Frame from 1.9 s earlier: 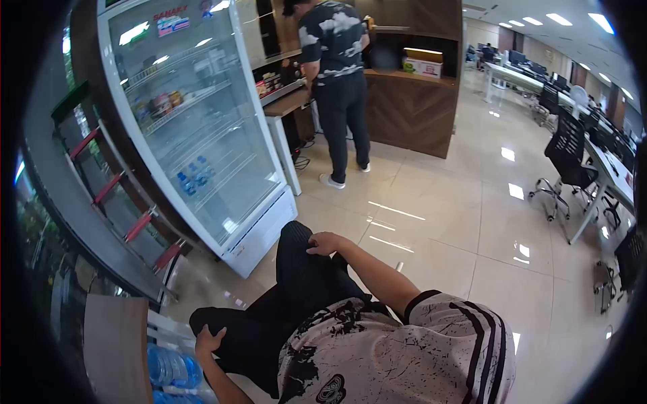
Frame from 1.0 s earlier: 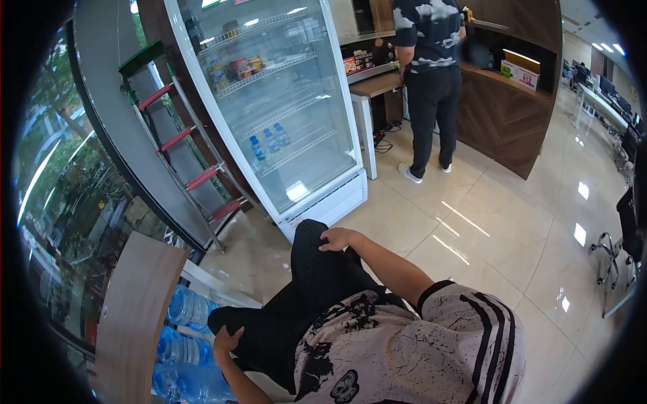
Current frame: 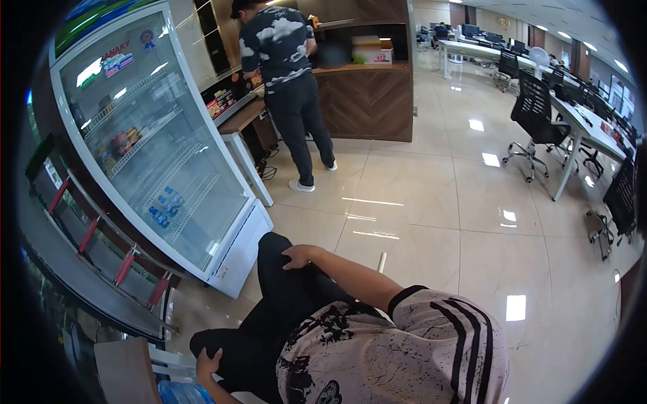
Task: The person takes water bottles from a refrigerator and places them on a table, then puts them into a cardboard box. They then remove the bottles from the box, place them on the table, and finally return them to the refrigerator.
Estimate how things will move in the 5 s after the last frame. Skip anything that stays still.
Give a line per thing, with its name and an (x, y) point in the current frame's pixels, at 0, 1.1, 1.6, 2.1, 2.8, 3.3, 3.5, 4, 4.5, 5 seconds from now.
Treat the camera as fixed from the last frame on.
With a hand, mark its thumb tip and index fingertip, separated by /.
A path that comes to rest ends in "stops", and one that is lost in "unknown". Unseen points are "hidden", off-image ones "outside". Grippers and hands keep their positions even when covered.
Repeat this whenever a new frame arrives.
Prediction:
glass refrigerator door: (152, 146) (152, 146) (152, 146) (152, 146) (152, 146) (152, 146) (152, 146) (143, 180) (147, 172) (154, 174)
right hand: (284, 271)/(283, 254) (322, 265)/(329, 251) (303, 268)/(306, 252) (280, 272)/(278, 256) (235, 297)/(230, 288) (134, 235)/(128, 226) (115, 224)/(117, 221) (119, 211)/(119, 208) (118, 218)/(118, 210) (120, 227)/(124, 217)

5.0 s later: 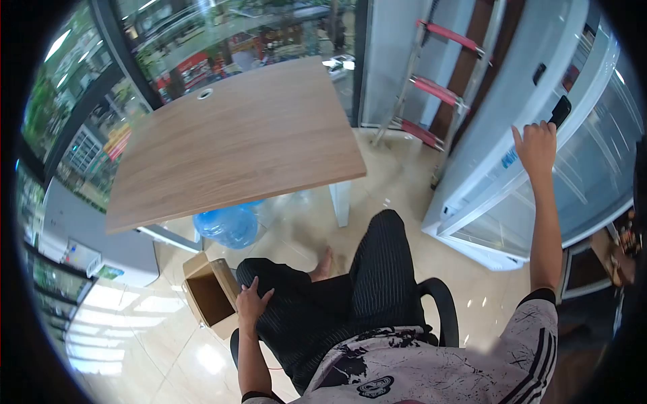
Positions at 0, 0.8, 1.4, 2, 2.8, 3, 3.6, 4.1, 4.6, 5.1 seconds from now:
glass refrigerator door: (574, 182) (583, 294) (561, 301) stops
small blue-capped water bottle: (516, 162) (516, 162) (516, 162) (508, 163) (466, 165) (364, 133) (235, 132) (224, 116) stops
small blue-capped water bottle: (527, 171) (527, 171) (527, 171) (518, 167) (489, 170) (399, 130) (254, 118) (249, 109) stops
small blue-capped water bottle: (535, 177) (535, 177) (535, 177) (530, 175) (513, 172) (429, 136) (276, 106) stops
left hand: (273, 292)/(255, 277) (381, 248)/(378, 240) (515, 194)/(517, 181) (527, 165)/(523, 149) (499, 161)/(492, 145) (410, 112)/(395, 95) (255, 99)/(239, 95) (313, 118)/(300, 101) (518, 179)/(524, 168) (525, 157)/(519, 149)
right hand: (516, 131)/(529, 138) (570, 333)/(581, 350) (536, 359)/(548, 377) (520, 181)/(535, 179) (500, 178)/(513, 169) (421, 144)/(434, 126) (269, 112)/(282, 98) (447, 165)/(453, 162) (522, 185)/(533, 187) (519, 170)/(530, 166)

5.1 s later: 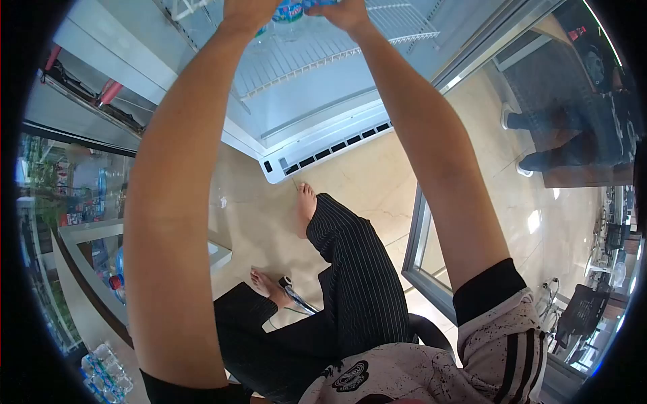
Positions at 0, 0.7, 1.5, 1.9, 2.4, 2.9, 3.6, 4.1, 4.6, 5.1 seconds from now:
small blue-capped water bottle: (261, 28) (134, 274) outside (137, 398) (134, 396) stops
small blue-capped water bottle: (288, 15) (283, 168) outside (124, 385) (120, 377) stops
small blue-capped water bottle: (319, 5) (364, 329) outside (111, 364) stops
left hand: outside (281, 186)/(202, 184) unknown
right hand: (307, 14)/outside (336, 319)/(378, 277) outside (124, 387)/(99, 365) (136, 384)/(105, 357) (218, 391)/(199, 370) (291, 352)/(297, 328) (314, 345)/(320, 330) (348, 348)/(358, 332) (369, 344)/(383, 327)

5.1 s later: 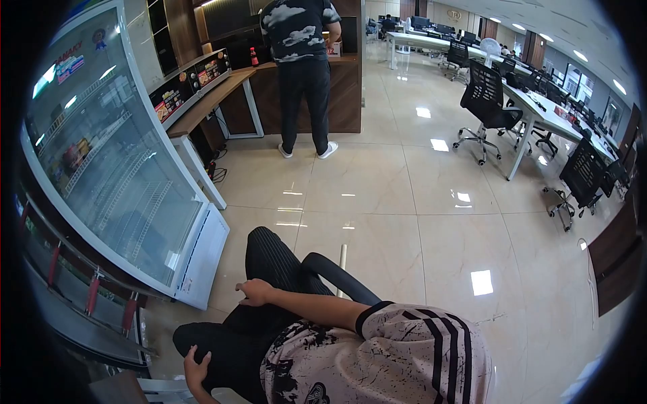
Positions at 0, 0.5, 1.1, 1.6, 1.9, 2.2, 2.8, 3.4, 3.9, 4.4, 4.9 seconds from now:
right hand: (243, 304)/(240, 290) (240, 310)/(234, 297) (228, 349)/(218, 341) (238, 383)/(227, 381) outside outside outside outside outside outside unknown

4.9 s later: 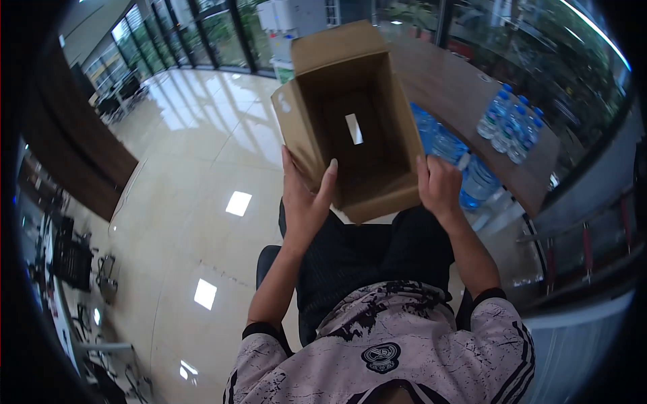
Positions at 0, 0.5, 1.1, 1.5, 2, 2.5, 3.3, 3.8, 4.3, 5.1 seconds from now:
open cardboard box: (349, 126) (412, 214) (411, 219) (406, 214) (384, 229) (378, 234) (382, 217) (400, 221) (398, 227) (388, 234)
small blue-capped water bottle: (525, 138) (525, 138) (525, 138) (525, 138) (525, 138) (524, 140) (435, 230) (387, 231) (368, 237) (349, 242)
left hand: (327, 170)/(284, 146) (357, 243)/(366, 188) (381, 210)/(364, 170) (386, 125)/(376, 98) (324, 146)/(338, 150) (304, 163)/(327, 162) (327, 128)/(349, 127) (357, 128)/(372, 130) (353, 134)/(364, 132) (326, 157)/(338, 150)
right hand: (422, 158)/(428, 169) (463, 275)/(473, 289) (467, 215)/(490, 174) (454, 206)/(475, 163) (511, 147)/(517, 141) (515, 140)/(534, 142) (454, 238)/(453, 190) (404, 238)/(392, 219) (357, 229)/(360, 217) (331, 223)/(334, 217)

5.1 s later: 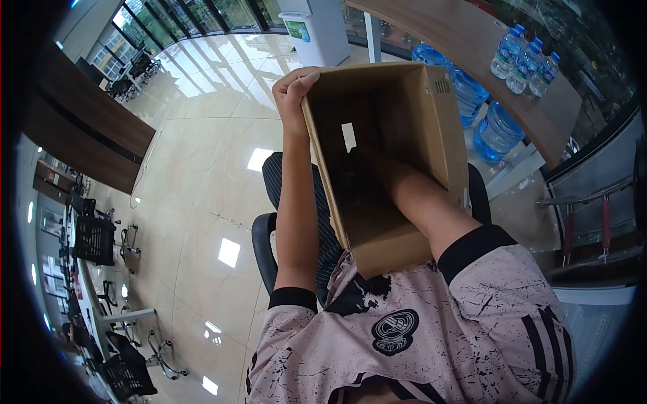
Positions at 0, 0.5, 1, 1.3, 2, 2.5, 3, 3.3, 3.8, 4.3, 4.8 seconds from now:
open cardboard box: (384, 162) (373, 139) (364, 125) (358, 123) (360, 120) (371, 129) (382, 142) (387, 138) (388, 144) (383, 144) (388, 151)
small blue-capped water bottle: (524, 69) hidden hidden hidden (525, 55) (527, 43) (366, 139) (368, 131) (360, 151) (365, 155) (364, 155)
left hand: (308, 78)/(323, 72) (309, 60)/(319, 58) (291, 52)/(301, 58) (283, 54)/(293, 66) (286, 58)/(298, 50) (297, 58)/(315, 58) (303, 57)/(323, 56) (313, 55)/(333, 55) (313, 56)/(330, 59) (312, 61)/(327, 66) (317, 62)/(334, 69)
right hand: (340, 164)/(344, 159) (326, 145)/(319, 130) (452, 11)/(450, 6) (509, 23)/(524, 30) (513, 52)/(534, 56) (525, 66)/(531, 45) (384, 158)/(365, 117) (384, 144)/(374, 117) (354, 149)/(353, 141) (349, 150)/(349, 143) (351, 152)/(351, 146)

